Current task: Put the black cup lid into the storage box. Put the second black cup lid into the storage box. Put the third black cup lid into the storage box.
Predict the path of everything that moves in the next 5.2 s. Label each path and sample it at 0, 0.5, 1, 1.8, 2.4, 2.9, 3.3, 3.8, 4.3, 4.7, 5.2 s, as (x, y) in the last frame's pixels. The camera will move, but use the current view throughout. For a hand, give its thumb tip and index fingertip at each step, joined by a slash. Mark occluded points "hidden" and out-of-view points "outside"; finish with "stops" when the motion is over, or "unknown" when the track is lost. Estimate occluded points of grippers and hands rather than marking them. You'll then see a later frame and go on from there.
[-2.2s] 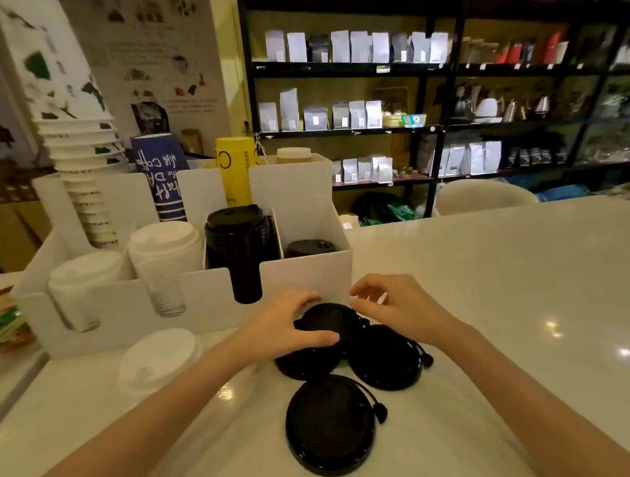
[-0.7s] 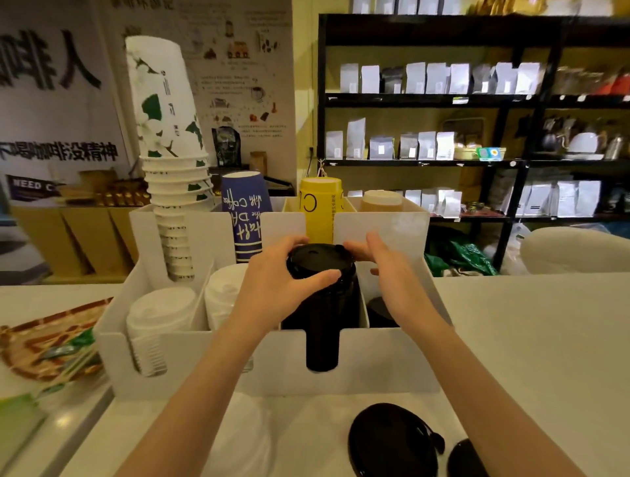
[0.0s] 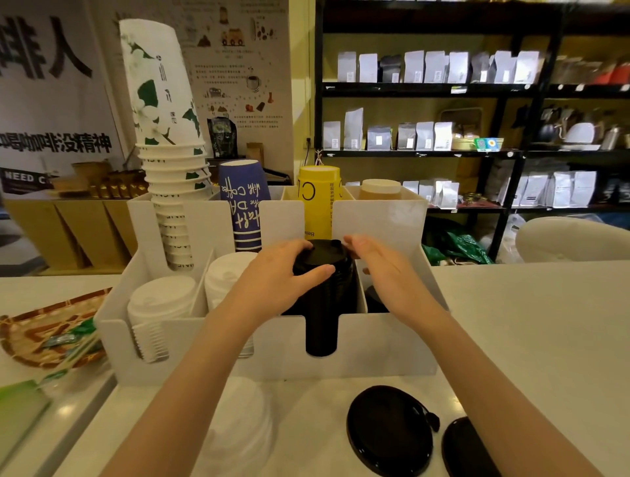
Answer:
black cup lid: (390, 430) (390, 430) (384, 429) (353, 268) (314, 240) (317, 251) (320, 251) (314, 250) stops
black cup lid: (472, 452) (472, 452) (472, 452) (472, 452) (472, 452) (472, 452) (472, 452) (472, 452) (475, 450) (476, 413) (411, 277)
left hand: (334, 262)/(320, 237) (373, 337)/(377, 314) (391, 474)/(384, 393) (372, 306)/(344, 247) (317, 254)/(305, 228) (322, 265)/(309, 238) (328, 263)/(312, 233) (481, 371)/(473, 321) outside/(481, 404) (513, 475)/(485, 377) (435, 316)/(401, 247)
right hand: (356, 234)/(336, 238) (418, 307)/(390, 308) (424, 388)/(424, 411) (418, 228)/(379, 245) (370, 220)/(340, 220) (364, 230)/(335, 235) (365, 246)/(344, 238) (489, 361)/(476, 316) (584, 469)/outside (582, 429)/(550, 444) (490, 261)/(448, 264)

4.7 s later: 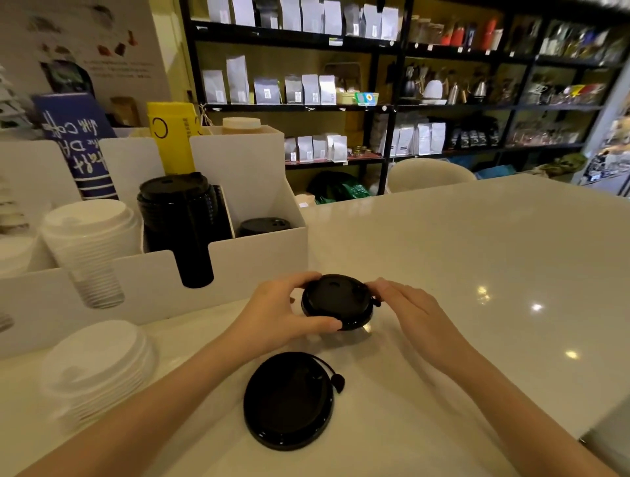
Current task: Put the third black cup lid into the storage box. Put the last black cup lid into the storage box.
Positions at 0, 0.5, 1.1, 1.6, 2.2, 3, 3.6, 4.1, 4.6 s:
black cup lid: (337, 301) (268, 198) (181, 171) (181, 181) (180, 183) (172, 183) (172, 183) (172, 183) hidden
black cup lid: (288, 399) (288, 399) (288, 399) (288, 399) (288, 399) (288, 399) (290, 399) (265, 342) (198, 197)
left hand: (342, 321)/(329, 266) (262, 209)/(242, 164) (180, 177)/(153, 146) (182, 185)/(157, 160) (188, 191)/(158, 169) (244, 280)/(207, 212) (305, 456)/(284, 344) (278, 391)/(256, 294) (217, 230)/(185, 165)
right hand: (379, 278)/(371, 299) (308, 165)/(283, 174) (205, 148)/(185, 148) (211, 160)/(195, 156) (204, 173)/(195, 162) (241, 279)/(234, 222) (321, 438)/(298, 382) (301, 377)/(275, 303) (230, 215)/(224, 171)

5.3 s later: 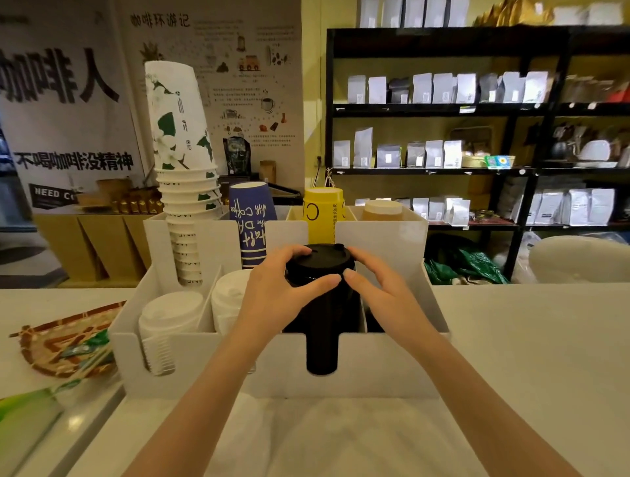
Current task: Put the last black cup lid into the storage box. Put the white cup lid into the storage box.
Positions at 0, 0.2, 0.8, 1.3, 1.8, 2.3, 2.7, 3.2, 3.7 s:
stack of white cup lids: (241, 435) (241, 435) (241, 435) (241, 435) (225, 445) (168, 383) (150, 281) (171, 300) (169, 303)
left hand: (337, 275)/(316, 245) (334, 279)/(315, 248) (335, 280)/(316, 244) (244, 391)/(239, 334) outside/(207, 396) (181, 441)/(153, 345) (162, 310)/(135, 256) (179, 317)/(164, 287) (168, 336)/(164, 285)
right hand: (345, 269)/(342, 242) (342, 272)/(339, 247) (340, 275)/(349, 239) (251, 383)/(243, 330) (230, 437)/(234, 387) (177, 370)/(186, 320) (157, 264)/(160, 243) (177, 281)/(172, 279) (176, 290)/(178, 282)

